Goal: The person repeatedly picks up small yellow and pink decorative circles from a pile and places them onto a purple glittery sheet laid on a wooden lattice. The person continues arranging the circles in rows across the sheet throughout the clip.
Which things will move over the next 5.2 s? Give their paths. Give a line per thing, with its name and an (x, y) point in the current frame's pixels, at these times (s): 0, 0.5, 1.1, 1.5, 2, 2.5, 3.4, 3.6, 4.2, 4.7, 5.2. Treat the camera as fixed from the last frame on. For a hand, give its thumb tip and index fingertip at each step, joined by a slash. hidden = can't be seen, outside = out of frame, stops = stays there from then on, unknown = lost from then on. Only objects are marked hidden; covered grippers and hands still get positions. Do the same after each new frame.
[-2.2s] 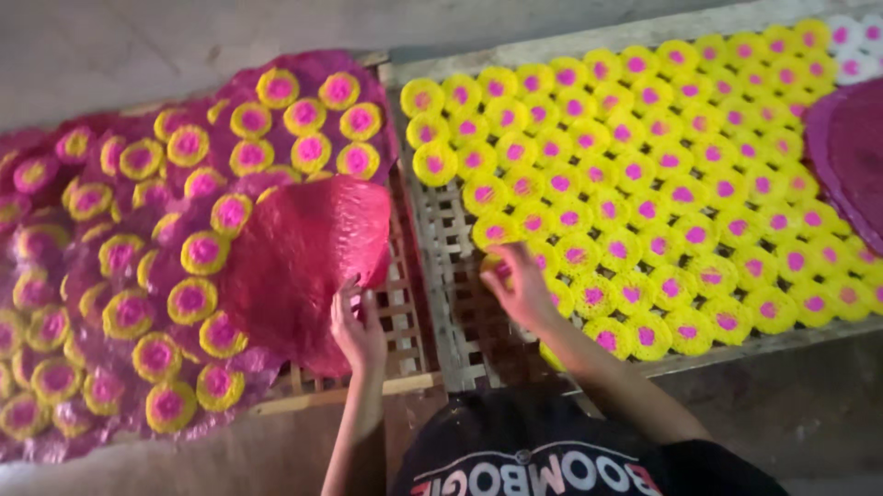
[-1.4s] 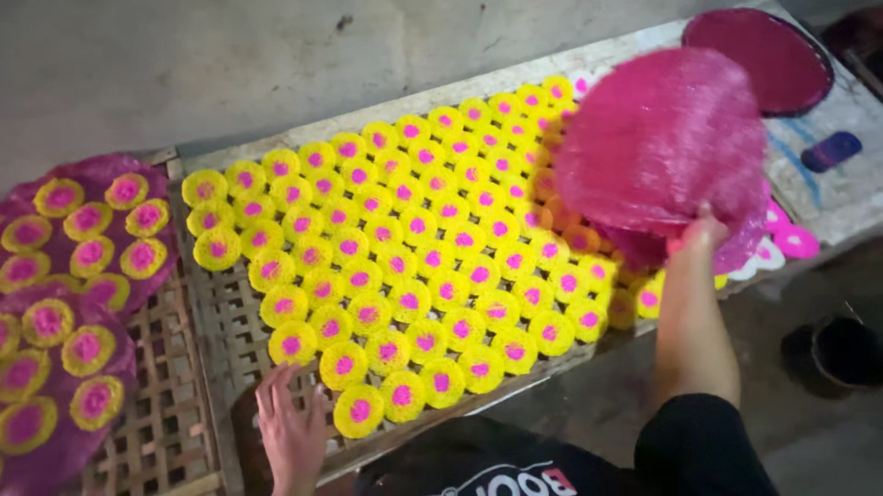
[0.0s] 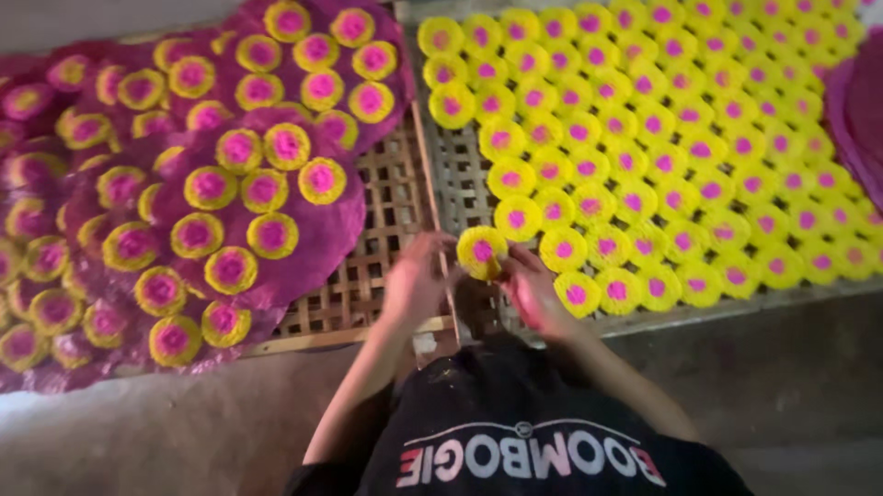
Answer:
purple glittery round sheet: (269, 214) (281, 212) (348, 264) stops
yellow and pink circle: (481, 251) (533, 267) stops
yellow and pink circle: (322, 180) (322, 180) (322, 180) (435, 248) (548, 311) (554, 297) (534, 310) stops
yellow and pink circle: (287, 146) (287, 146) (287, 146) (287, 146) (287, 146) (399, 202) (461, 152) stops
yellow and pink circle: (239, 150) (239, 150) (239, 150) (239, 150) (239, 150) (239, 150) (344, 199) (346, 203) (460, 201) (468, 187) (474, 185)
yellow and pink circle: (265, 190) (265, 190) (265, 190) (265, 190) (265, 190) (265, 190) (265, 190) (265, 190) (265, 190) (356, 249) (459, 239)
left hand: (455, 269)/(441, 240) (360, 250)/(355, 239) (399, 241)/(386, 230) (435, 255)/(424, 244) (425, 227)/(416, 206) (402, 206)/(380, 180) (336, 204)/(315, 186) (338, 205)/(320, 194) (354, 230)/(343, 200) (349, 244)/(339, 233) (355, 239)/(332, 221)
right hand: (505, 254)/(494, 243) (544, 263)/(548, 239) (572, 265)/(579, 243) (537, 282)/(533, 265) (548, 317)/(549, 298) (553, 294)/(563, 266) (467, 151)/(465, 128) (471, 145)/(467, 117) (467, 202)/(465, 188) (474, 188)/(478, 157) (470, 238)/(468, 224)

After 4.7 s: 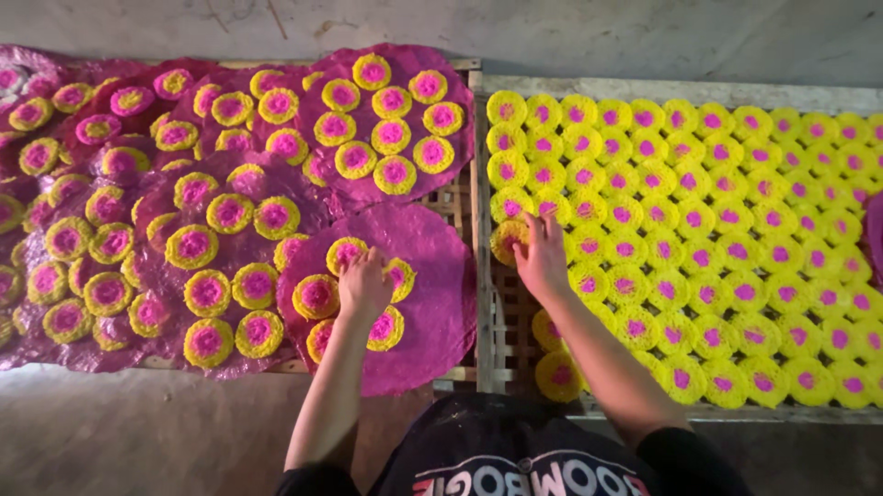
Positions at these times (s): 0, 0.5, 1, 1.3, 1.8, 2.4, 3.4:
yellow and pink circle: (393, 280) (491, 288) (512, 281) stops
yellow and pink circle: (348, 256) (348, 256) (354, 255) (478, 285) (511, 327) (534, 319) (534, 319)
yellow and pink circle: (382, 328) (382, 328) (382, 328) (382, 328) (381, 323) (493, 349) (522, 378)
left hand: (387, 273)/(381, 262) (396, 271)/(378, 250) (356, 255)/(337, 238) (465, 305)/(456, 269) (382, 323)/(365, 304) (472, 369)/(468, 345) (484, 371)/(478, 342)
right hand: (516, 244)/(524, 216) (502, 289)/(503, 275) (520, 281)/(524, 254) (511, 285)/(494, 282) (521, 328)/(525, 309) (525, 351)/(517, 341) (551, 376)/(554, 360)

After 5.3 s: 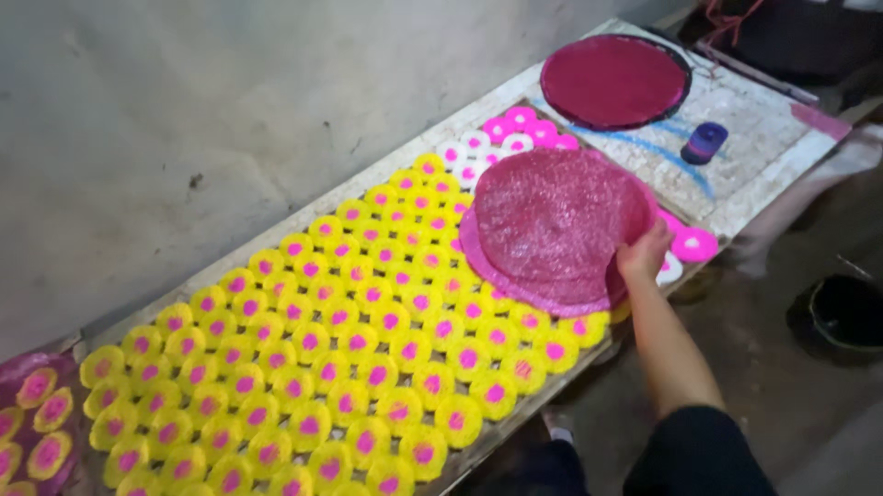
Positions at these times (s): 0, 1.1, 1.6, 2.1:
translucent pink round sheet: (563, 220) (598, 52) (575, 125) hidden
purple round sheet stack: (531, 292) (546, 91) (556, 138) hidden
wooden lattice tray: (379, 324) (379, 324) (359, 342) (376, 324)
left hand: (252, 475)/(232, 470) outside outside outside
right hand: (618, 240)/(659, 217) (632, 65)/(631, 63) (528, 430)/(512, 437) outside

